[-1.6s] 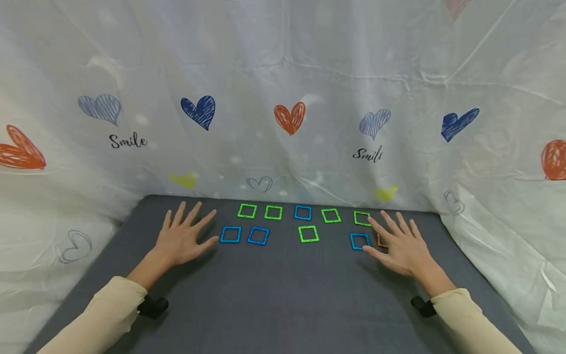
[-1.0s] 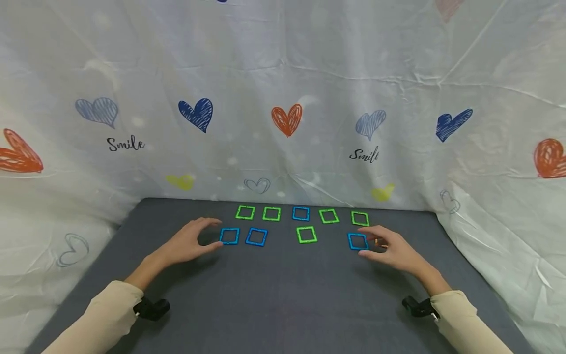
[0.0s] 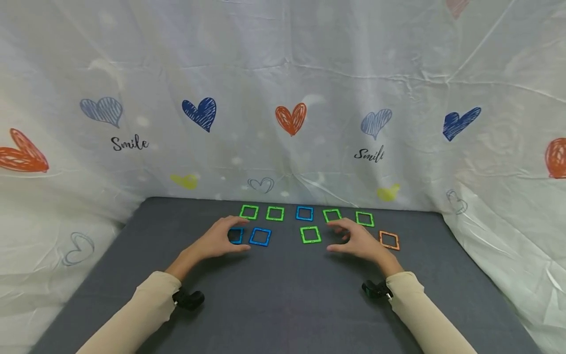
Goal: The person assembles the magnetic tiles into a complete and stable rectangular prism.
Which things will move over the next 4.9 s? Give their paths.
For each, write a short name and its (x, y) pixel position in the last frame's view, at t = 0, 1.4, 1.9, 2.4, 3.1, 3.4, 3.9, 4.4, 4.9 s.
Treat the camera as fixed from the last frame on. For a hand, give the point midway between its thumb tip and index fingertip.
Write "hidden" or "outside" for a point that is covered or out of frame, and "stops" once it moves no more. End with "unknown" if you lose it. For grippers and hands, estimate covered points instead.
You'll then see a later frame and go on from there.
blue square magnetic tile: (260, 237) (260, 237) (260, 238) (260, 237) (263, 235) (268, 234) (274, 235) (279, 236) (281, 237)
left hand: (246, 235) (258, 235) (258, 236) (258, 236) (261, 235) (266, 234) (272, 235) (278, 236) (279, 236)
right hand: (326, 237) (312, 235) (312, 235) (312, 236) (313, 237) (311, 238) (304, 238) stops

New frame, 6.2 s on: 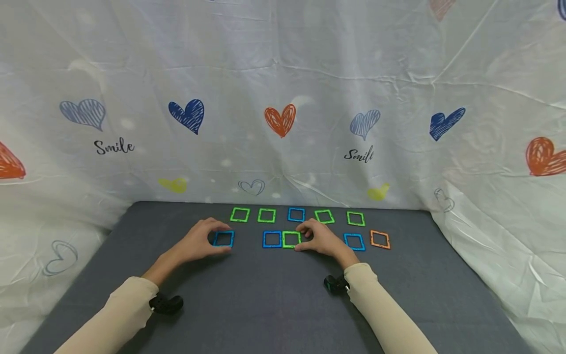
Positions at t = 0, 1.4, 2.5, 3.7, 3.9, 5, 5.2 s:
blue square magnetic tile: (224, 239) (224, 239) (224, 240) (230, 233) (233, 233) (249, 234) (250, 234)
left hand: (228, 240) (213, 241) (218, 241) (225, 232) (228, 231) (248, 229) (250, 229)

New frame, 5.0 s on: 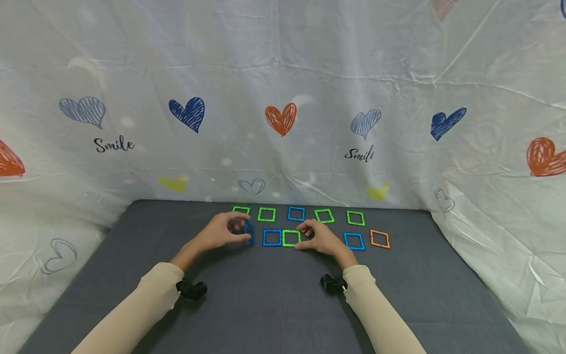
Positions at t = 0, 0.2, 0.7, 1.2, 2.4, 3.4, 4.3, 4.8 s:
blue square magnetic tile: (249, 233) (251, 233) (258, 234) stops
left hand: (248, 228) (250, 228) (258, 230) stops
right hand: (293, 239) (293, 240) (294, 239) (293, 239) (320, 233) (353, 244) (353, 249) (354, 249)

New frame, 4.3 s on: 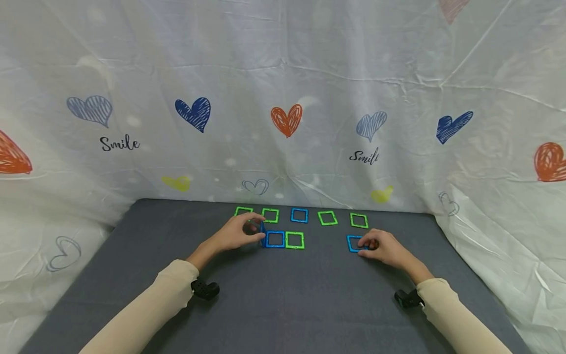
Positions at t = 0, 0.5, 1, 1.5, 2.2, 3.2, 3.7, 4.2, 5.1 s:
blue square magnetic tile: (357, 244) (357, 243) (353, 238) (346, 235) (333, 238) (317, 237) (307, 239) (294, 242) (277, 243)
right hand: (357, 251) (357, 251) (353, 245) (348, 239) (336, 234) (321, 235) (311, 235) (298, 238) (282, 239)

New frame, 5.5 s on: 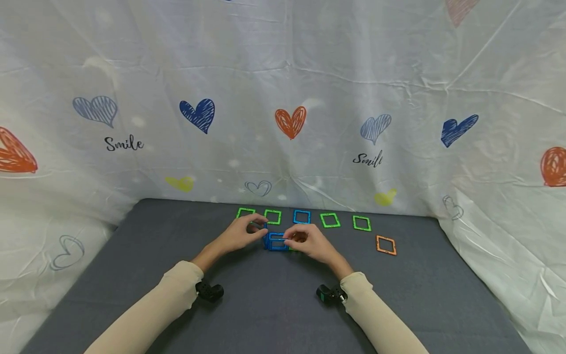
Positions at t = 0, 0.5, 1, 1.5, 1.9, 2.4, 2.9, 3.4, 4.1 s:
right hand: (283, 242) (281, 241) (281, 242) (280, 242) (281, 241) (305, 237) (334, 236) (358, 239) (377, 245)

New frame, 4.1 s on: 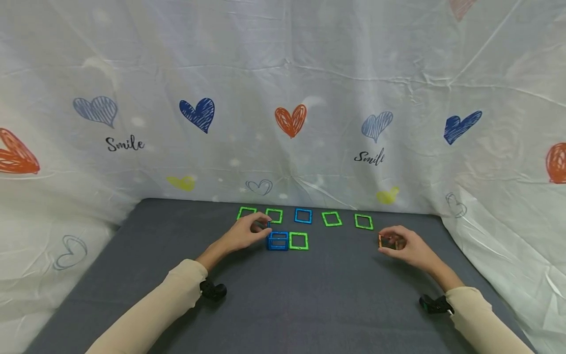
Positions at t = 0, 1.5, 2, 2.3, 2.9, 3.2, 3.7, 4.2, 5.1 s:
orange and blue square magnetic tile: (388, 243) (390, 244) (390, 242) (390, 240) (377, 235) (369, 241) (357, 240) (347, 238) (331, 239)
right hand: (379, 244) (392, 253) (392, 251) (392, 247) (383, 241) (376, 239) (364, 236) (353, 234) (337, 237)

